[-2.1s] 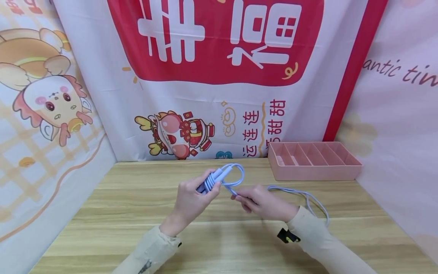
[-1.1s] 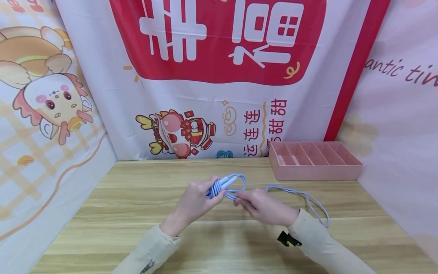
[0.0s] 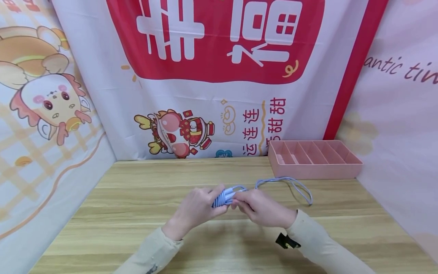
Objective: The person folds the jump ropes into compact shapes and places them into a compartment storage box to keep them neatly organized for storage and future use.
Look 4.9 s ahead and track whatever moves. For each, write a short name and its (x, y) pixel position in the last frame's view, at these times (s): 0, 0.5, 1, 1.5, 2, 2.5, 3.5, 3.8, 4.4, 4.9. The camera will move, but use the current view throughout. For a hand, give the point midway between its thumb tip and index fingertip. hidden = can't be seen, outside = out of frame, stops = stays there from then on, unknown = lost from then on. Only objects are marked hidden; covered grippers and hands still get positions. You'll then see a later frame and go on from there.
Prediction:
light blue jump rope: (223, 198) (224, 202) (225, 203) (224, 203) (225, 207) (227, 208) (229, 209) (228, 208) (228, 208) (226, 202)
left hand: (224, 197) (223, 203) (223, 205) (221, 204) (222, 209) (224, 209) (230, 206) (229, 206) (229, 207) (225, 201)
right hand: (230, 205) (231, 209) (231, 207) (232, 205) (229, 203) (231, 197) (232, 191) (232, 190) (231, 193) (235, 189)

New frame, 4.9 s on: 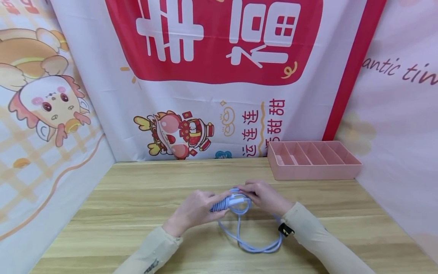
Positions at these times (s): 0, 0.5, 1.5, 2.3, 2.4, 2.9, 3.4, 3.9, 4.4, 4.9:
light blue jump rope: (226, 203) (222, 194) (222, 180) (230, 177) (230, 177) (231, 179) (231, 183) (230, 186) stops
left hand: (226, 202) (222, 193) (221, 180) (228, 177) (228, 177) (232, 179) (228, 183) (228, 186) (226, 189) (226, 190)
right hand: (235, 190) (236, 187) (232, 192) (235, 189) (237, 188) (239, 187) (240, 185) (235, 184) (233, 187) (237, 180)

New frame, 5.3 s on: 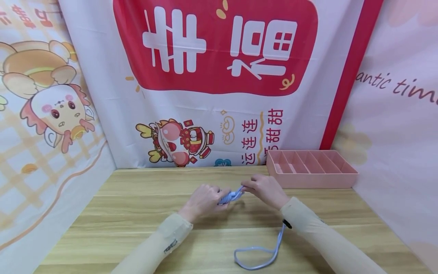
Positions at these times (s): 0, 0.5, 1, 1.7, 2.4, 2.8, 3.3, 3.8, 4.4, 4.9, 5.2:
light blue jump rope: (230, 197) (230, 200) (232, 203) (232, 202) (231, 202) (232, 203) (231, 201) (224, 190) (222, 187) (223, 187) (226, 188)
left hand: (227, 197) (228, 200) (233, 203) (234, 201) (232, 202) (234, 202) (235, 200) (228, 187) (226, 184) (227, 185) (229, 187)
right hand: (238, 188) (237, 191) (235, 189) (234, 189) (232, 190) (232, 192) (235, 194) (237, 197) (234, 202) (239, 199) (240, 198)

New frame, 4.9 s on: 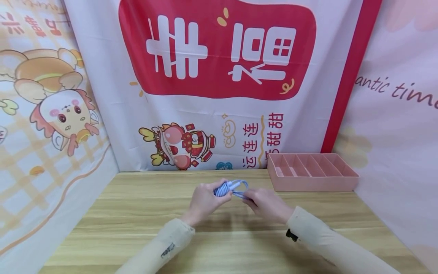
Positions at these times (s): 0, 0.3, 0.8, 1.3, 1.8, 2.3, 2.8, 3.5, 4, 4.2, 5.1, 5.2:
light blue jump rope: (224, 189) (227, 190) (232, 198) (231, 197) (232, 202) (230, 197) (225, 184) (221, 185) (222, 191) (223, 195) (228, 205) (228, 205)
left hand: (227, 187) (229, 189) (235, 199) (236, 197) (238, 201) (234, 197) (226, 182) (224, 182) (225, 190) (226, 195) (231, 207) (231, 207)
right hand: (240, 202) (241, 200) (238, 198) (236, 197) (237, 198) (237, 188) (233, 194) (234, 202) (236, 203) (237, 206) (232, 201) (231, 202)

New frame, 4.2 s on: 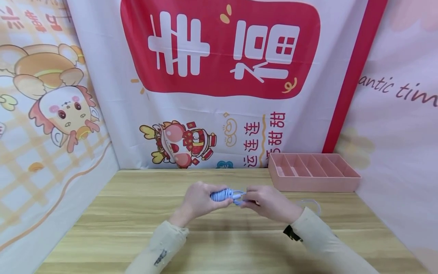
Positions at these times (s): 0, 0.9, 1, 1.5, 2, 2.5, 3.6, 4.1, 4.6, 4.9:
light blue jump rope: (224, 195) (229, 205) (229, 204) (228, 205) (230, 203) (232, 205) (218, 178) (222, 183) (227, 192) (231, 200)
left hand: (227, 195) (232, 207) (232, 207) (230, 209) (230, 207) (234, 208) (221, 178) (224, 180) (230, 189) (233, 198)
right hand: (239, 205) (233, 201) (232, 202) (230, 206) (235, 202) (237, 192) (228, 196) (232, 203) (238, 204) (241, 206)

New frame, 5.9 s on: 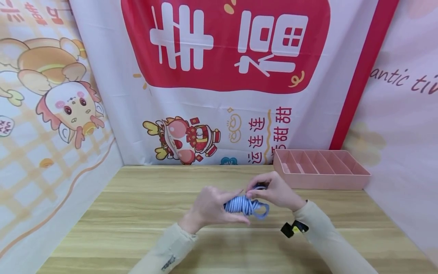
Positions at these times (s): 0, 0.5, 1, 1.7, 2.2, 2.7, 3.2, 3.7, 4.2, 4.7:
light blue jump rope: (240, 205) (240, 198) (239, 201) (236, 190) (219, 173) (218, 171) (219, 173) (221, 175) (229, 186) (231, 192)
left hand: (244, 207) (239, 200) (244, 201) (241, 187) (224, 170) (220, 167) (223, 173) (224, 178) (232, 190) (233, 197)
right hand: (243, 194) (241, 188) (242, 190) (242, 183) (233, 190) (230, 187) (228, 191) (232, 195) (244, 173) (242, 178)

